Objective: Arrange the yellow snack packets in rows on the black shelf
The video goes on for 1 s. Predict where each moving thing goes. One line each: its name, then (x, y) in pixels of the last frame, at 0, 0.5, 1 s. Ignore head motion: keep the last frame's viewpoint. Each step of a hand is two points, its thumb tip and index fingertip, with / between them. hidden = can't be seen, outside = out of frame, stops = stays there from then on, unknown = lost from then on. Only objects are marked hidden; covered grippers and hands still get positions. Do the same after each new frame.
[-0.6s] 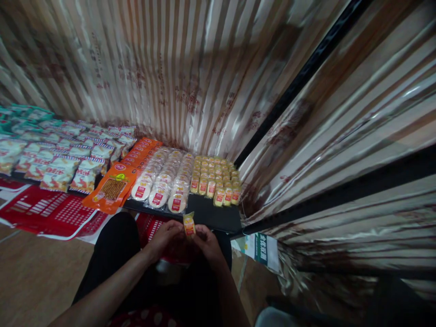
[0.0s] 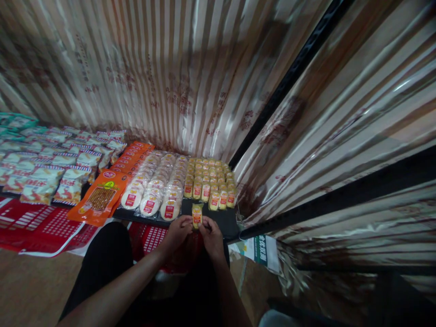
yellow snack packet: (197, 216) (201, 207) (205, 201)
left hand: (194, 225)/(195, 221) (197, 216)/(199, 209) (198, 212)/(201, 202)
right hand: (201, 223)/(200, 218) (206, 212)/(205, 209) (208, 211)/(208, 204)

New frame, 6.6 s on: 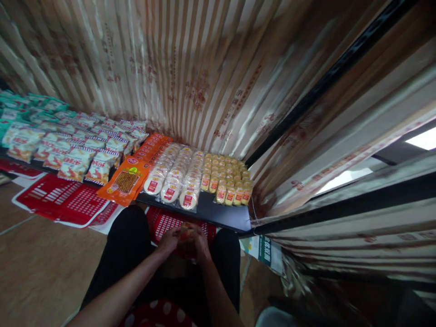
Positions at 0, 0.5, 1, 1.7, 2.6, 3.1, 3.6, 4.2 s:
yellow snack packet: (185, 234) (186, 237) (192, 237) (208, 219) (215, 204) (214, 198) (213, 193) (214, 192)
left hand: (183, 237)/(186, 232) (184, 243)/(186, 241) (191, 245)/(190, 242) (206, 225)/(204, 225) (209, 213)/(212, 210) (212, 209)/(212, 199) (212, 206)/(210, 194) (213, 205)/(211, 193)
right hand: (192, 234)/(189, 225) (191, 235)/(190, 229) (195, 235)/(195, 231) (211, 227)/(212, 223) (217, 215)/(218, 207) (215, 210)/(217, 200) stops

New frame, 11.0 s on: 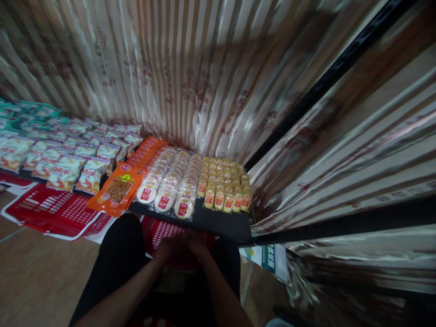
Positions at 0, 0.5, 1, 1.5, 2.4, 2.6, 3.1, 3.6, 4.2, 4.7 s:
yellow snack packet: hidden (180, 241) (179, 244) (182, 245) (201, 228) (203, 223) (204, 214) (204, 206) (204, 201) (202, 198)
left hand: (177, 244)/(179, 243) (178, 252)/(178, 254) (179, 258)/(182, 255) (181, 257)/(184, 252) (196, 239)/(198, 236) (197, 233)/(201, 228) (199, 221)/(203, 217) (200, 217)/(200, 205) (204, 214)/(200, 201) (204, 212)/(201, 201)

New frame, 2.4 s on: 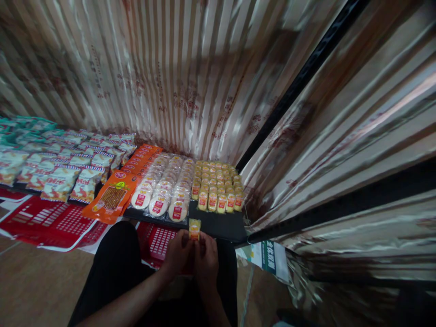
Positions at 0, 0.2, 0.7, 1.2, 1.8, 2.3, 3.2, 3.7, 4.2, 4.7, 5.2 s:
yellow snack packet: (195, 230) (196, 224) (197, 216) (197, 208) (197, 203) (196, 201) stops
left hand: (190, 241)/(192, 237) (191, 234)/(194, 229) (192, 223)/(196, 218) (193, 219)/(194, 207) (197, 215)/(193, 203) (197, 214)/(194, 203) (196, 214)/(195, 204) (199, 215)/(201, 204) unknown
right hand: (198, 241)/(198, 234) (201, 235)/(201, 228) (201, 226)/(201, 216) (199, 219)/(201, 209) (199, 218)/(200, 207) (199, 212)/(199, 203) (200, 211)/(199, 201) unknown

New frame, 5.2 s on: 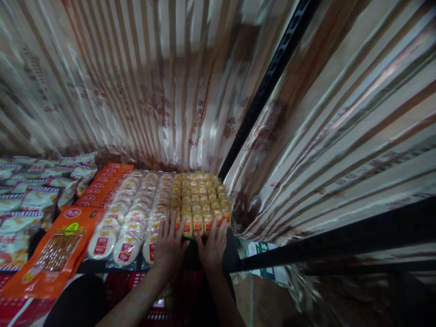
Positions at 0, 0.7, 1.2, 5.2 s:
left hand: (185, 240)/(185, 219) (179, 241)/(185, 221) (165, 252)/(168, 234) (152, 297)/(150, 296)
right hand: (197, 232)/(217, 218) (198, 231)/(215, 218) (196, 268)/(205, 250) (158, 299)/(154, 310)

